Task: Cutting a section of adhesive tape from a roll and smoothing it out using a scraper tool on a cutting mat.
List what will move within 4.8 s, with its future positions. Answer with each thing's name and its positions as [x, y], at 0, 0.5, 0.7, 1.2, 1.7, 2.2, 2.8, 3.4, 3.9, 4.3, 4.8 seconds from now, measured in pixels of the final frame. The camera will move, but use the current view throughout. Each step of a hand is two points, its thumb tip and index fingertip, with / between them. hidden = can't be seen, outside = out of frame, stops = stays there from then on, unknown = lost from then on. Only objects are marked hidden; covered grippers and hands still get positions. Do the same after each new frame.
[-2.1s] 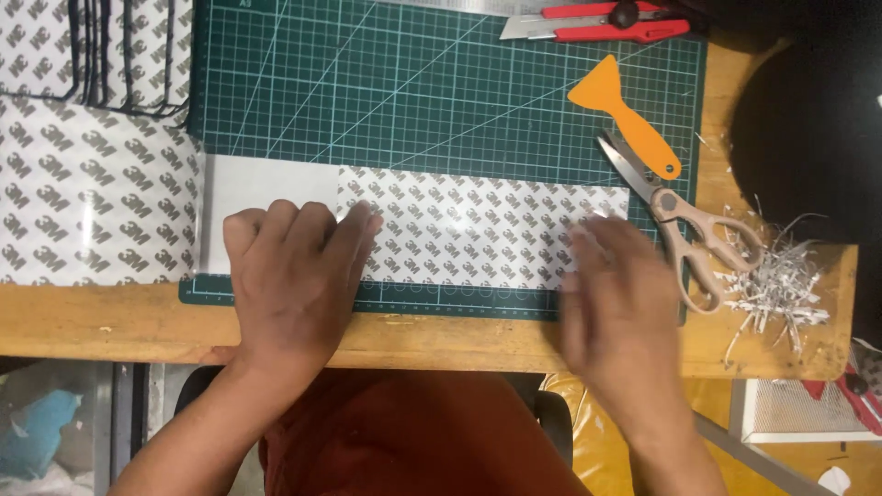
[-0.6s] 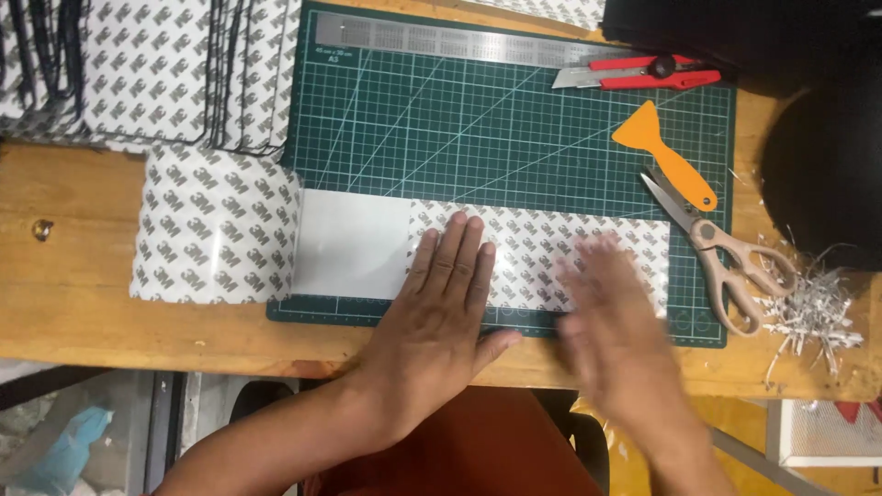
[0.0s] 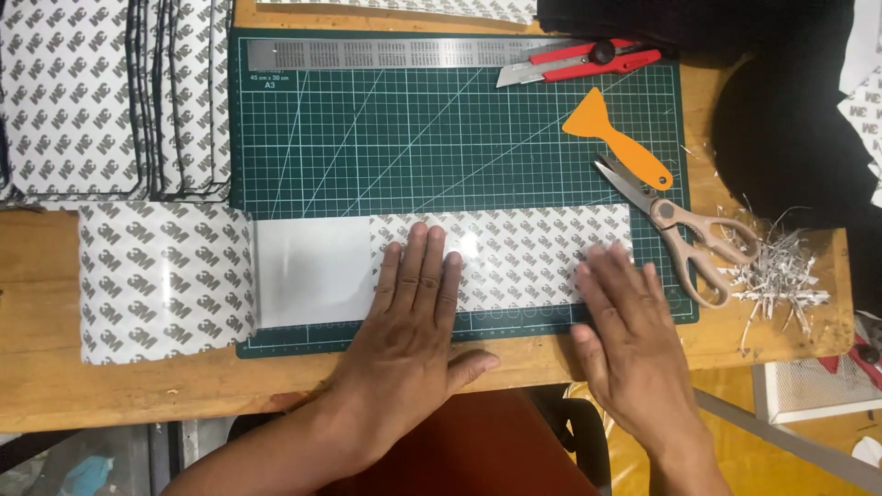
3M patterned adhesive strip: [502, 259] [502, 260] [502, 259] [500, 261] [502, 262] [498, 267] [502, 263] [503, 263] [512, 260] [528, 255] [493, 242]
wide 3M tape roll: [167, 281] [167, 281] [167, 281] [167, 281] [167, 281] [167, 281] [167, 281] [167, 281] [167, 281] [208, 326] [194, 308]
left hand: [495, 360]/[457, 253] [478, 334]/[441, 246] [432, 305]/[433, 249] [412, 304]/[440, 256] [412, 301]/[441, 254] [343, 256]/[379, 264] [389, 287]/[370, 240] [353, 194]/[383, 209] [397, 217]/[381, 203] [399, 225]/[386, 190] [392, 217]/[351, 222]
right hand: [574, 331]/[577, 269] [587, 310]/[585, 275] [584, 303]/[585, 273] [499, 290]/[502, 235] [649, 261]/[652, 227] [595, 279]/[650, 236] [594, 274]/[643, 240] [610, 274]/[643, 243] [610, 266]/[651, 258] [645, 258]/[670, 244] [697, 256]/[721, 228]

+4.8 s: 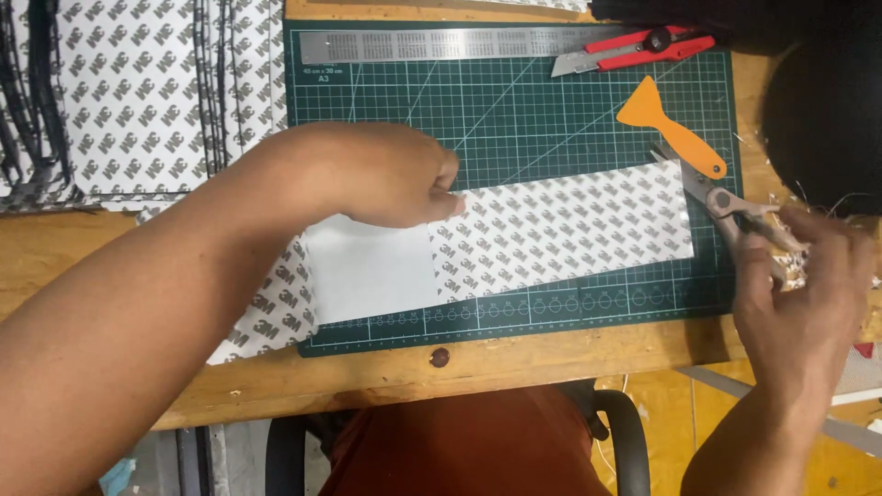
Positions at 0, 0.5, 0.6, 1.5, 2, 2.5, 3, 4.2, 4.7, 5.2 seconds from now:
3M patterned adhesive strip: [565, 231] [557, 230] [552, 231] [546, 227] [545, 228] [542, 229] [540, 226] [526, 226] [538, 221] [537, 218]
beige-handled scissors: [730, 212] [726, 213] [723, 214] [648, 299] [585, 370] [533, 416] [463, 401] [423, 370] stops
left hand: [459, 208]/[415, 215] [437, 195]/[436, 212] [433, 192]/[426, 212] [426, 183]/[433, 213] [425, 189]/[420, 194] [429, 187]/[417, 185] [434, 185]/[415, 178] [440, 186]/[404, 182] [448, 201]/[442, 192] [451, 209]/[447, 197]
right hand: [762, 241]/[789, 212] [730, 244]/[756, 210] [727, 246]/[756, 205] [813, 277]/[786, 253] [626, 429]/[569, 378] [577, 468]/[522, 408] [497, 463]/[441, 387] [452, 433]/[425, 342] stops

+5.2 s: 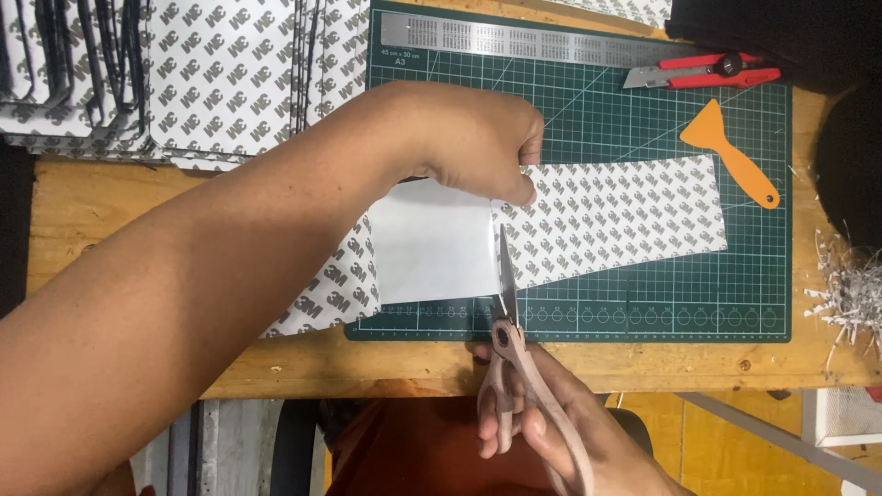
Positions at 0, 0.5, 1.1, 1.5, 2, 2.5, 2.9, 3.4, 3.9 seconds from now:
left hand: [525, 197]/[518, 186] [523, 195]/[522, 181] [522, 193]/[523, 180] [519, 194]/[518, 188] [523, 196]/[528, 172] [522, 194]/[529, 170] [521, 195]/[527, 176] stops

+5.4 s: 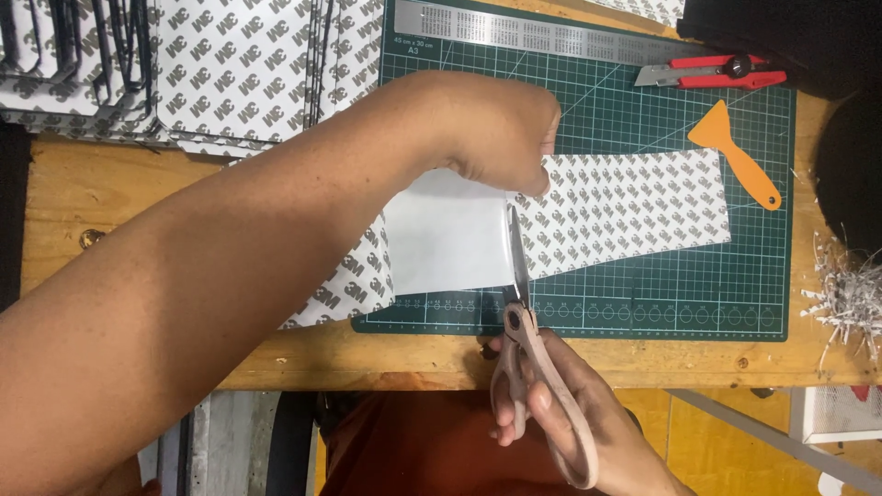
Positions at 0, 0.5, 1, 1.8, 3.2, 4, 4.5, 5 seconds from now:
left hand: [527, 185]/[514, 164] [532, 186]/[539, 155] [530, 183]/[512, 177] [536, 183]/[539, 150] [536, 183]/[536, 165] stops
right hand: [529, 387]/[484, 339] [527, 381]/[487, 343] [525, 378]/[489, 352] [525, 376]/[493, 361] [527, 380]/[494, 354] [531, 380]/[505, 378] [536, 382]/[495, 360] [539, 391]/[495, 352]

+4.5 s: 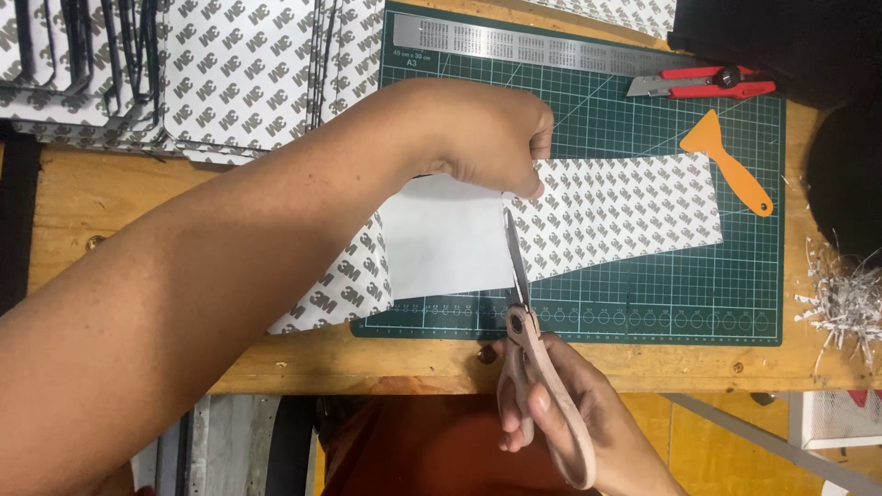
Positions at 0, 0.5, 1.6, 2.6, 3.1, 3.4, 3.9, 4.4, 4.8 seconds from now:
beige-handled scissors: [524, 336] [524, 337] [525, 308] [525, 294] stops
left hand: [534, 194]/[535, 171] [534, 194]/[536, 175] [535, 189]/[538, 172] [534, 171]/[528, 172] [521, 160]/[528, 174] [512, 158]/[527, 171] [511, 158]/[531, 174] stops
right hand: [529, 387]/[491, 367] [532, 396]/[491, 358] [529, 360]/[490, 312] [526, 338]/[483, 316] stops

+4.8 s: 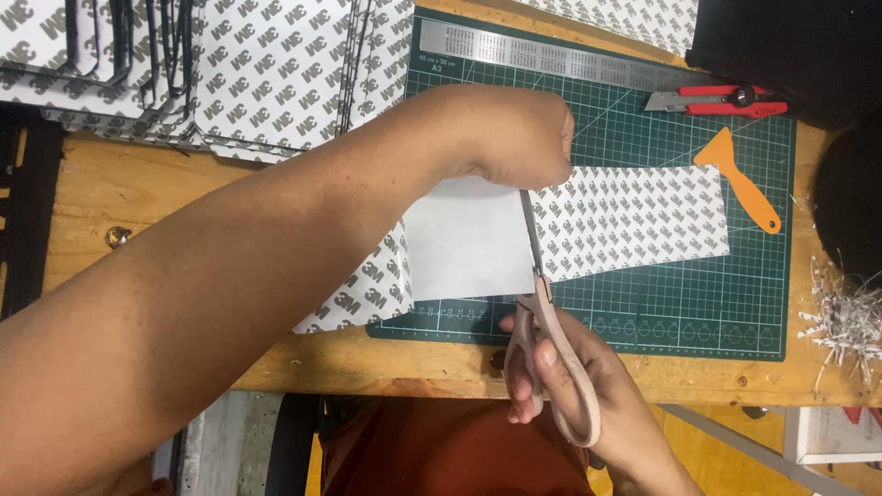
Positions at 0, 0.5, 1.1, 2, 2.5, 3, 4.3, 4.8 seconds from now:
beige-handled scissors: [539, 303] [540, 303] [540, 304] [540, 301] [539, 304] [541, 283] stops
left hand: [524, 166]/[539, 177] [535, 169]/[534, 173] [518, 165]/[536, 171] [519, 160]/[548, 181] [525, 160]/[554, 180] [538, 166]/[548, 180] [549, 164]/[558, 174] [547, 164]/[557, 174]
right hand: [535, 346]/[497, 325] [538, 346]/[497, 326] [540, 355]/[499, 317] [536, 355]/[499, 308] [533, 362]/[497, 314] [537, 334]/[500, 313] [532, 324]/[499, 309] [531, 324]/[498, 313]

